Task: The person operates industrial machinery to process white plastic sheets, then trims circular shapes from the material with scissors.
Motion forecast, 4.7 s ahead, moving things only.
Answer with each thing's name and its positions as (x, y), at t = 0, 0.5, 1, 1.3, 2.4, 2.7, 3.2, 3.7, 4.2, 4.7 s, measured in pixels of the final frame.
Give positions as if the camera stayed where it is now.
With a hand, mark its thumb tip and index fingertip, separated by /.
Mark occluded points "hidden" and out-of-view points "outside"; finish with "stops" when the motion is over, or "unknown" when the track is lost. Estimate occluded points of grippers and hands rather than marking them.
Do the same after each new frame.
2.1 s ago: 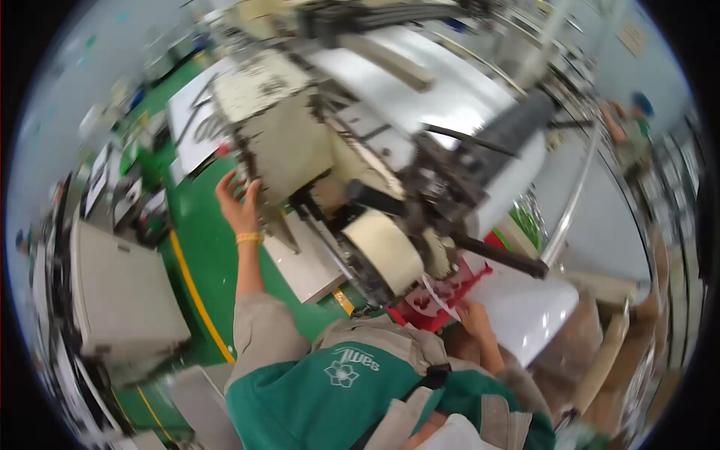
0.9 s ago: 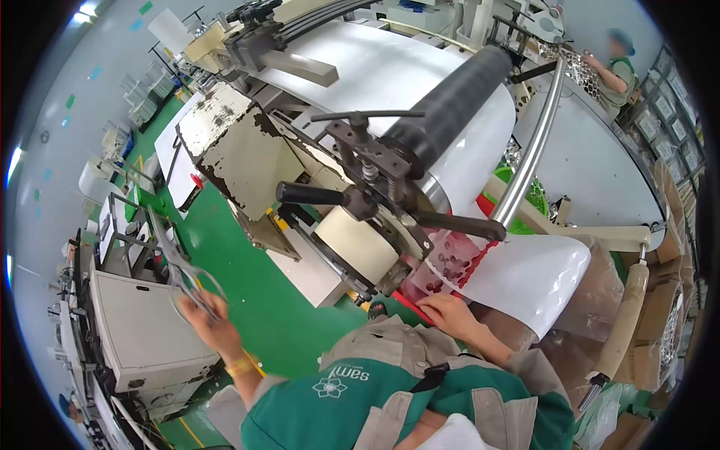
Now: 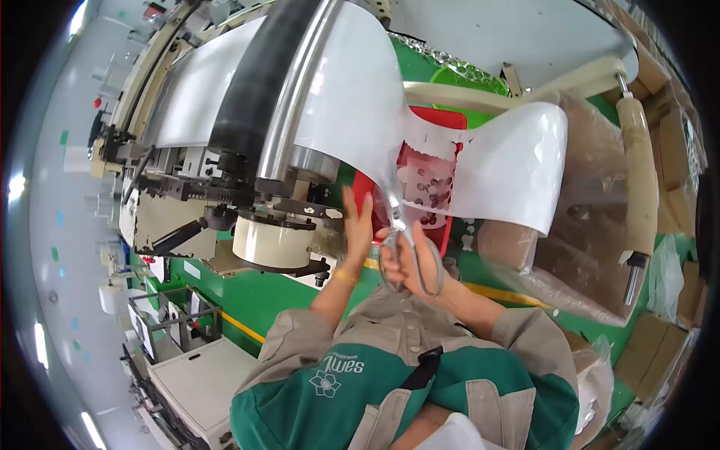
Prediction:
large metal scissors: (398, 218) (366, 200) (361, 172) (362, 148) (370, 78) (366, 83) (371, 73) (373, 29) (392, 41) (560, 211)
white die-cut plastic sheet: (501, 169) (499, 170) (502, 169) (500, 169) (502, 168) (504, 169) (506, 169) (505, 169) (504, 170) (509, 184)
left hand: (364, 198)/(345, 186) (392, 166)/(390, 178) (395, 166)/(393, 186) (395, 165)/(396, 181) (405, 178)/(399, 175) (403, 172)/(397, 172) (404, 170)/(398, 169) (383, 167)/(379, 182) (378, 174)/(378, 179) (462, 211)/(469, 232)
right hand: (413, 222)/(379, 235) (378, 190)/(343, 209) (368, 170)/(340, 190) (387, 144)/(346, 163) (373, 62)/(335, 84) (360, 72)/(341, 100) (376, 58)/(348, 90) (384, 12)/(342, 20) (394, 31)/(373, 55) (550, 212)/(552, 212)

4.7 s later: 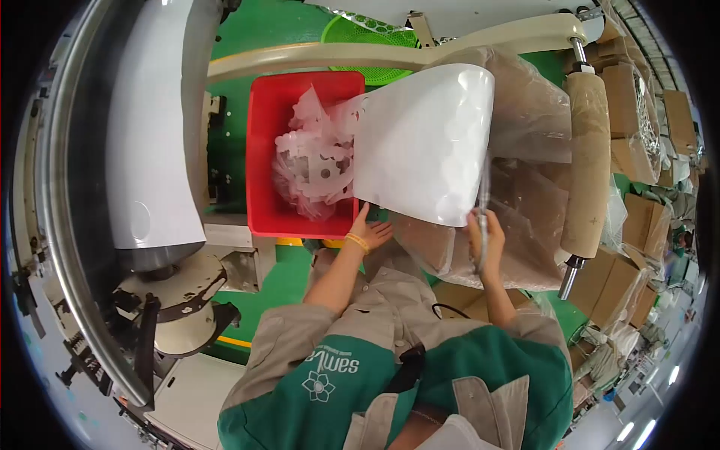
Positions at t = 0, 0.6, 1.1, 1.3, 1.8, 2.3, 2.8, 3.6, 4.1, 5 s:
large metal scissors: (483, 214) (456, 260) (389, 270) (399, 315) (441, 279) (458, 280) (447, 278) (390, 295) (377, 312) (347, 190)
white die-cut plastic sheet: (422, 144) (411, 148) (378, 176) (360, 190) (384, 206) (382, 207) (376, 206) (369, 201) (376, 193) (351, 187)
left hand: (365, 201)/(379, 217) (356, 192)/(352, 182) (341, 213)/(335, 190) (339, 240)/(332, 220) (401, 274)/(399, 260) (339, 258)/(336, 240) (329, 253)/(325, 234) (332, 248)/(326, 225) (341, 240)/(338, 224) (323, 243)/(319, 224)
right hand: (470, 216)/(472, 213) (444, 262)/(459, 251) (398, 280)/(401, 275) (401, 313)/(406, 309) (430, 272)/(429, 269) (445, 267)/(454, 274) (437, 268)/(439, 270) (380, 304)/(377, 300) (376, 315)/(368, 315) (347, 207)/(353, 192)

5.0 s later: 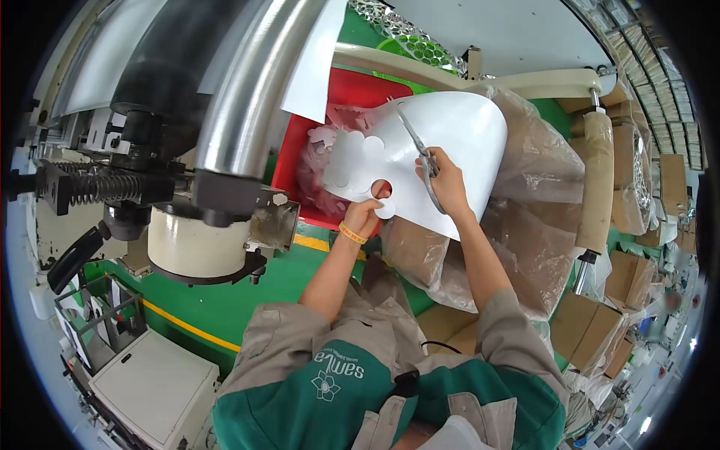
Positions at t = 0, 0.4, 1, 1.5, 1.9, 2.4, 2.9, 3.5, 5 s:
large metal scissors: (424, 155) (400, 183) (419, 159) (405, 185) (402, 156) (493, 207) (403, 136) (520, 179) (469, 90)
white die-cut plastic sheet: (422, 157) (421, 156) (424, 145) (423, 137) (420, 140) (429, 149) (430, 170) (432, 163) (421, 165)
left hand: (381, 206)/(379, 188) (347, 185)/(359, 171) (349, 137)/(364, 133) (360, 133)/(372, 131) (379, 143)/(385, 144) (404, 151)/(407, 153) (398, 159)/(401, 161) (391, 160)/(395, 163) (367, 160)/(374, 160)
right hand: (420, 170)/(428, 158) (389, 200)/(400, 191) (411, 166)/(416, 160) (412, 184)/(413, 174) (422, 168)/(411, 137) (495, 209)/(498, 198) (423, 146)/(415, 125) (510, 177)/(516, 179) (458, 98)/(462, 89)

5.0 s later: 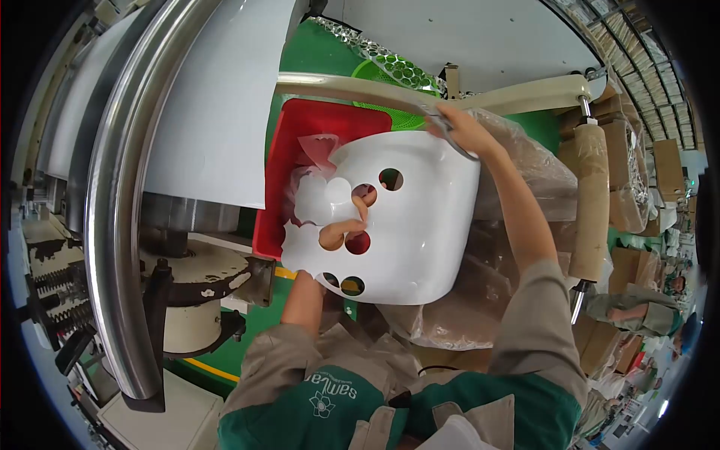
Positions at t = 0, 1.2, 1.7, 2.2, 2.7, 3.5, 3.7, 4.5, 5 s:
large metal scissors: (441, 124) (386, 130) (375, 138) (396, 141) (408, 143) (394, 152) (432, 165) (445, 316) (447, 301)
white die-cut plastic sheet: (391, 216) (406, 230) (391, 227) (389, 227) (390, 226) (390, 229) (391, 225) (399, 224) (422, 229)
left hand: (335, 215)/(343, 214) (362, 169)/(367, 151) (347, 158)/(348, 142) (342, 154)/(345, 138) (343, 152)/(341, 136) (342, 146)/(343, 125) (346, 148)/(341, 130) (360, 130)/(358, 116) (345, 240)/(333, 243)
right hand: (429, 135)/(434, 123) (389, 153)/(392, 141) (390, 155)/(388, 141) (408, 163)/(404, 143) (419, 152)/(417, 135) (411, 167)/(408, 156) (424, 185)/(422, 171) (431, 313)/(434, 317) (431, 296)/(441, 299)

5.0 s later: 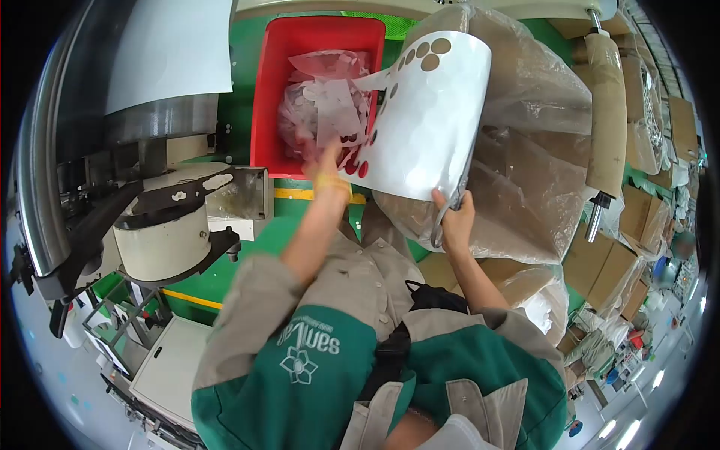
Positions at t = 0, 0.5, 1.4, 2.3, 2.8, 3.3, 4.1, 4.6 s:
large metal scissors: (456, 198) (384, 164) (349, 105) (384, 130) (325, 122) (365, 114) (434, 147) (422, 150)
white die-cut plastic sheet: (422, 118) (407, 108) (378, 114) (415, 101) (419, 96) (392, 94) (427, 117) (427, 113)
left hand: (340, 137)/(328, 143) (375, 170)/(381, 164) (342, 150)/(357, 137) (395, 174)/(398, 152) (393, 162)/(392, 147) (395, 169)/(386, 137) (399, 174)/(397, 166) (399, 175)/(394, 173)
right hand: (437, 191)/(449, 196) (402, 179)/(393, 155) (355, 127)/(358, 107) (408, 148)/(397, 124) (344, 124)/(335, 106) (384, 138)/(386, 118) (431, 179)/(449, 163) (422, 177)/(438, 159)

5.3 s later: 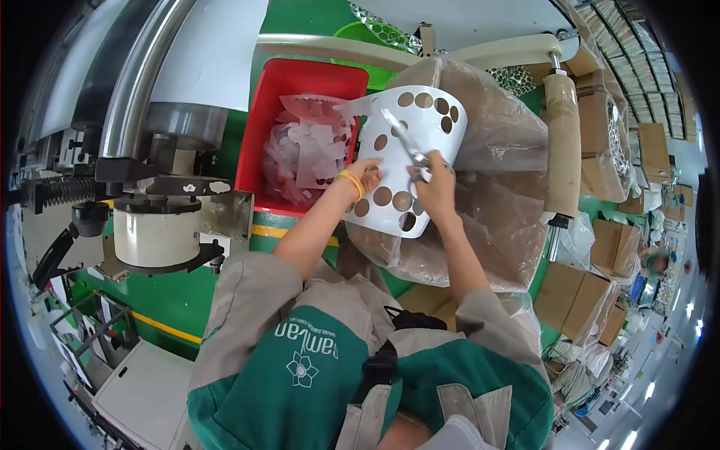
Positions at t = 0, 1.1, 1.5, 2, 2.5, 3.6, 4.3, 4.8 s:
large metal scissors: (414, 153) (417, 281) (397, 251) (395, 245) (396, 240) (393, 203) (391, 176) (392, 140)
white die-cut plastic sheet: (403, 155) (406, 154) (402, 153) (397, 150) (396, 153) (392, 153) (394, 152) (377, 139)
left hand: (376, 160)/(374, 165) (389, 179)/(375, 150) (387, 175)/(372, 165) (379, 176)/(370, 171) (378, 175)/(370, 171) (372, 177)/(364, 175) (367, 174)/(360, 169) (359, 178)/(353, 171)
right hand: (414, 170)/(424, 160) (429, 280)/(409, 282) (404, 257)/(383, 262) (399, 249)/(383, 265) (402, 239)/(380, 257) (402, 199)/(382, 224) (393, 168)/(375, 197) (397, 128)/(379, 158)

